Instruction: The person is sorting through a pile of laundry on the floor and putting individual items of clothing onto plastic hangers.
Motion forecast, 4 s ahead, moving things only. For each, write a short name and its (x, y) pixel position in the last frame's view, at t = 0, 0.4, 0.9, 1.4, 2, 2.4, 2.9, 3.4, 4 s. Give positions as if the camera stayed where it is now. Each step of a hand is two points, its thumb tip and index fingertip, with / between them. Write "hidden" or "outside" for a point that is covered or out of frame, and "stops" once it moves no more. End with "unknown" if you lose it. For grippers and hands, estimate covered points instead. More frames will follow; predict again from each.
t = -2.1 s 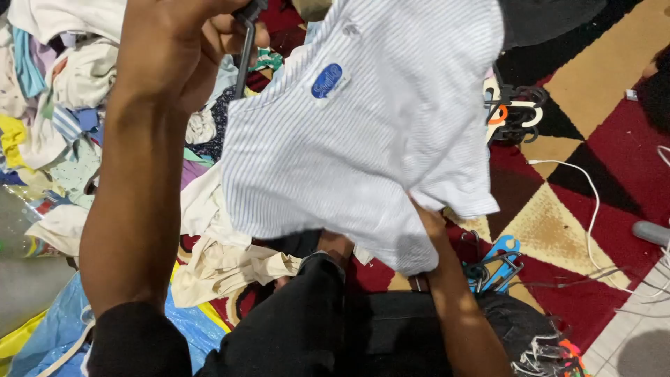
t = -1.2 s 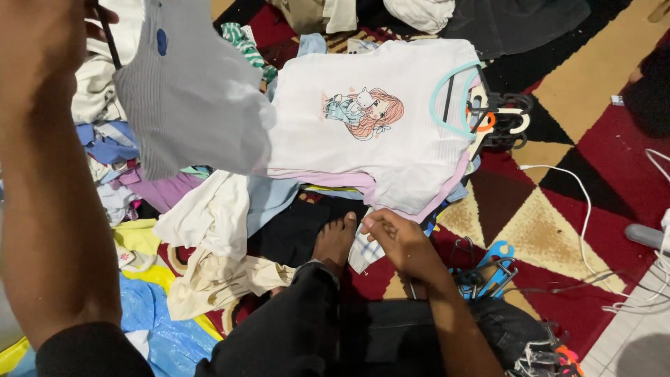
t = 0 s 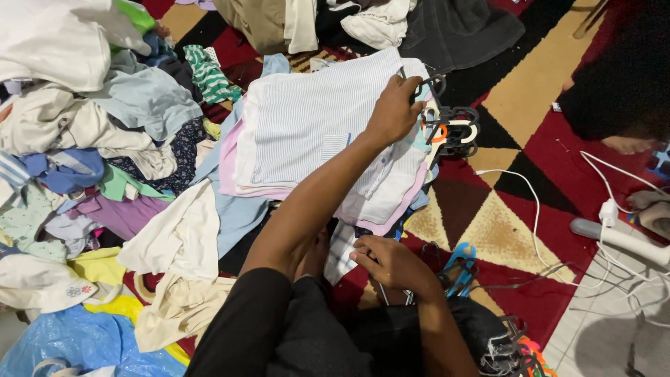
blue-and-white striped shirt on a black hanger: (330, 120) (347, 114) (357, 119) stops
small cream garment: (178, 309) (178, 309) (200, 300) (185, 295) (388, 191) (356, 202) (398, 218) (394, 200) (396, 211)
left hand: (422, 103)/(421, 80) (410, 142)/(419, 113) (151, 300)/(137, 306) (184, 253)/(178, 244) (368, 169)/(384, 153) (349, 163)/(369, 149) (323, 146)/(334, 137) (325, 134)/(320, 159) (334, 176)/(327, 172)
right hand: (356, 259)/(355, 250) (357, 252)/(360, 243) (340, 266)/(346, 256) (349, 263)/(354, 255) (425, 200)/(420, 198) (414, 199)/(448, 172) (501, 190)/(496, 184) (509, 188)/(504, 177) (449, 185)/(460, 156)

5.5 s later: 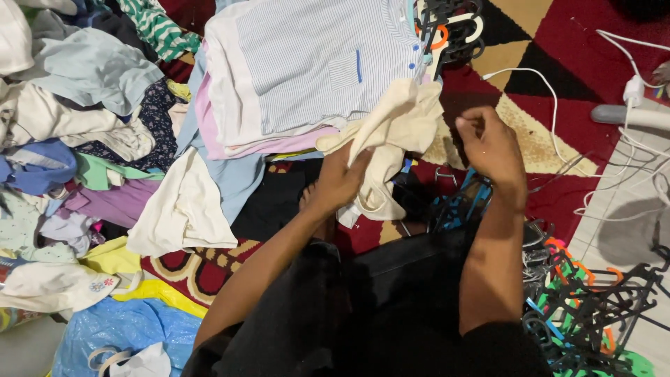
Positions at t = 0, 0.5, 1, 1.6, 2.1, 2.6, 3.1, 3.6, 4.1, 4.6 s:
small cream garment: (389, 136) (376, 148) (376, 150) (371, 150) (375, 153) (388, 179) (387, 206) (379, 204) (367, 188) (364, 186)
blue plastic hanger: (469, 199) (453, 187) (465, 178) (494, 169) (585, 88) (468, 148) (437, 168) (420, 156) (361, 131) (319, 162)
left hand: (370, 151)/(374, 160) (351, 137)/(355, 169) (351, 138)/(356, 171) (355, 145)/(355, 174) (362, 147)/(348, 178) (422, 212)/(410, 185) (404, 180)/(403, 182) (395, 169)/(390, 180) (358, 141)/(371, 143) (350, 136)/(370, 160)
right hand: (457, 124)/(466, 118) (462, 162)/(482, 153) (473, 132)/(490, 130) (533, 179)/(541, 169) (636, 124)/(643, 123) (524, 168)/(524, 159) (497, 179)/(491, 170) (477, 194)/(471, 177) (577, 189)/(590, 172) (365, 191)/(382, 172)

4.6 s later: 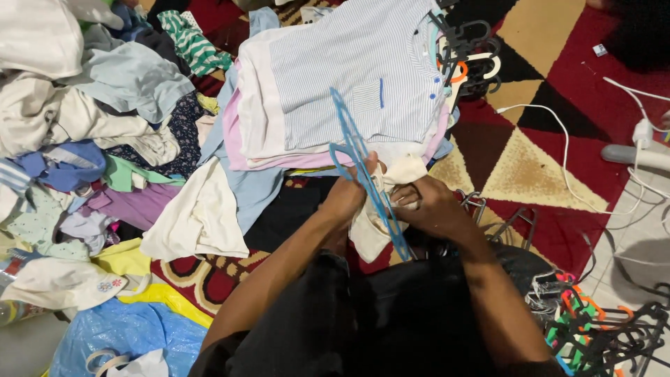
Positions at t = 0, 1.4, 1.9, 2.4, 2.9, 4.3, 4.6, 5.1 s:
small cream garment: (382, 204) (397, 201) (428, 185) (426, 196) (418, 189) (372, 149) (369, 161) (380, 161)
blue plastic hanger: (364, 173) (370, 196) (379, 199) (377, 188) (377, 196) (346, 149) (343, 149) (367, 161)
left hand: (374, 156)/(389, 180) (359, 197)/(361, 200) (392, 198)/(383, 211) (371, 198)/(387, 181) (387, 193)/(392, 193) (350, 150)/(329, 138) (354, 147)/(337, 149) (381, 169)/(362, 166)
right hand: (382, 209)/(400, 192) (432, 164)/(436, 165) (411, 191)/(416, 185) (489, 161)/(487, 153) (401, 205)/(402, 191) (409, 202)/(411, 185) (405, 209)/(405, 190) (410, 192)/(412, 179)

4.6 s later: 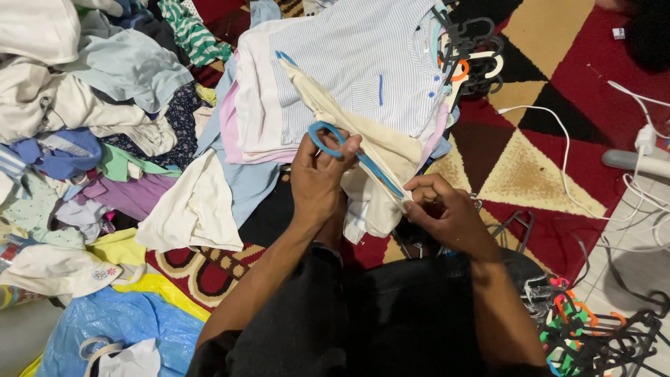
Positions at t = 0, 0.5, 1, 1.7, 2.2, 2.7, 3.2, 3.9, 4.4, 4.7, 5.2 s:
small cream garment: (372, 157) (383, 158) (376, 156) (371, 152) (395, 200) (389, 201) (394, 198) (401, 207) (400, 206) (390, 203) (390, 203)
blue plastic hanger: (345, 145) (370, 158) (360, 153) (384, 152) (410, 165) (409, 166) (411, 164) (397, 176) (392, 174) (381, 173) (386, 174)
left hand: (357, 143)/(339, 145) (384, 166)/(365, 163) (369, 152)/(353, 160) (389, 172)/(377, 167) (322, 152)/(320, 153) (298, 144)/(293, 147) (297, 152)/(300, 148) (334, 173)/(325, 170) (323, 161)/(330, 166) (326, 163)/(330, 157) (316, 168)/(330, 149)
right hand: (407, 208)/(407, 188) (413, 190)/(416, 177) (402, 209)/(402, 195) (410, 187)/(415, 175) (455, 188)/(454, 175) (465, 192)/(468, 174) (468, 192)/(474, 176) (460, 198)/(463, 185) (451, 197)/(456, 183) (435, 196)/(436, 183) (445, 195)/(449, 182)

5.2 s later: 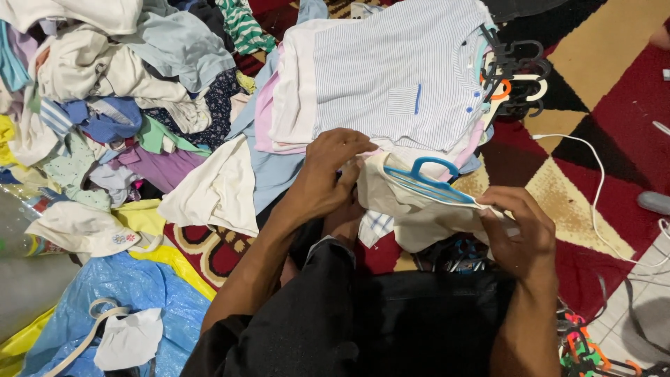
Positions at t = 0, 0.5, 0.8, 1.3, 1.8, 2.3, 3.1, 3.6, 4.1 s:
blue plastic hanger: (424, 182) (429, 187) (428, 185) (436, 190) (438, 192) (440, 192) (439, 194) (430, 193) (412, 179)
left hand: (356, 168)/(373, 151) (358, 177)/(374, 152) (371, 184)/(379, 164) (382, 191)/(386, 178) (378, 193)/(389, 186) (378, 194)/(388, 179) (387, 194)/(394, 172) (380, 189)/(385, 181) (357, 175)/(362, 169)
right hand: (480, 212)/(486, 199) (485, 216)/(490, 204) (489, 212)/(496, 202) (471, 207)/(475, 193) (475, 208)/(482, 193) (475, 206)/(483, 192) (472, 207)/(484, 194) (472, 207)/(483, 194) (489, 198)/(487, 196)

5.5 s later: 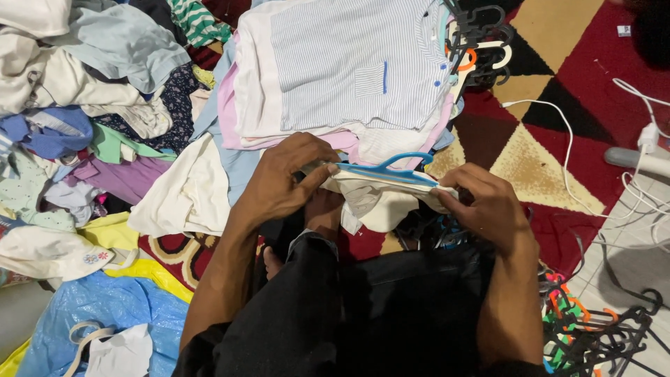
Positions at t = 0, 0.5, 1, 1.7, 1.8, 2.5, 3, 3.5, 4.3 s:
small cream garment: (379, 197) (381, 196) (383, 199) (411, 193) (414, 193) (415, 199) (421, 204) (407, 213) (421, 202)
blue plastic hanger: (385, 171) (392, 180) (397, 184) (394, 158) (400, 160) (397, 172) (405, 175) (413, 189) (392, 182)
left hand: (332, 166)/(335, 164) (343, 171)/(347, 166) (352, 175)/(356, 175) (336, 174)/(340, 147) (329, 170)/(338, 152) (332, 185)/(340, 179) (335, 191)/(351, 176) (340, 200)/(341, 204) (358, 204)/(360, 192)
right hand: (436, 189)/(444, 186) (434, 201)/(442, 200) (431, 202)/(438, 196) (487, 179)/(489, 171) (493, 176)/(495, 170) (493, 180)/(496, 172) (502, 181)/(504, 173) (508, 180)/(510, 173) (488, 182)/(491, 173)

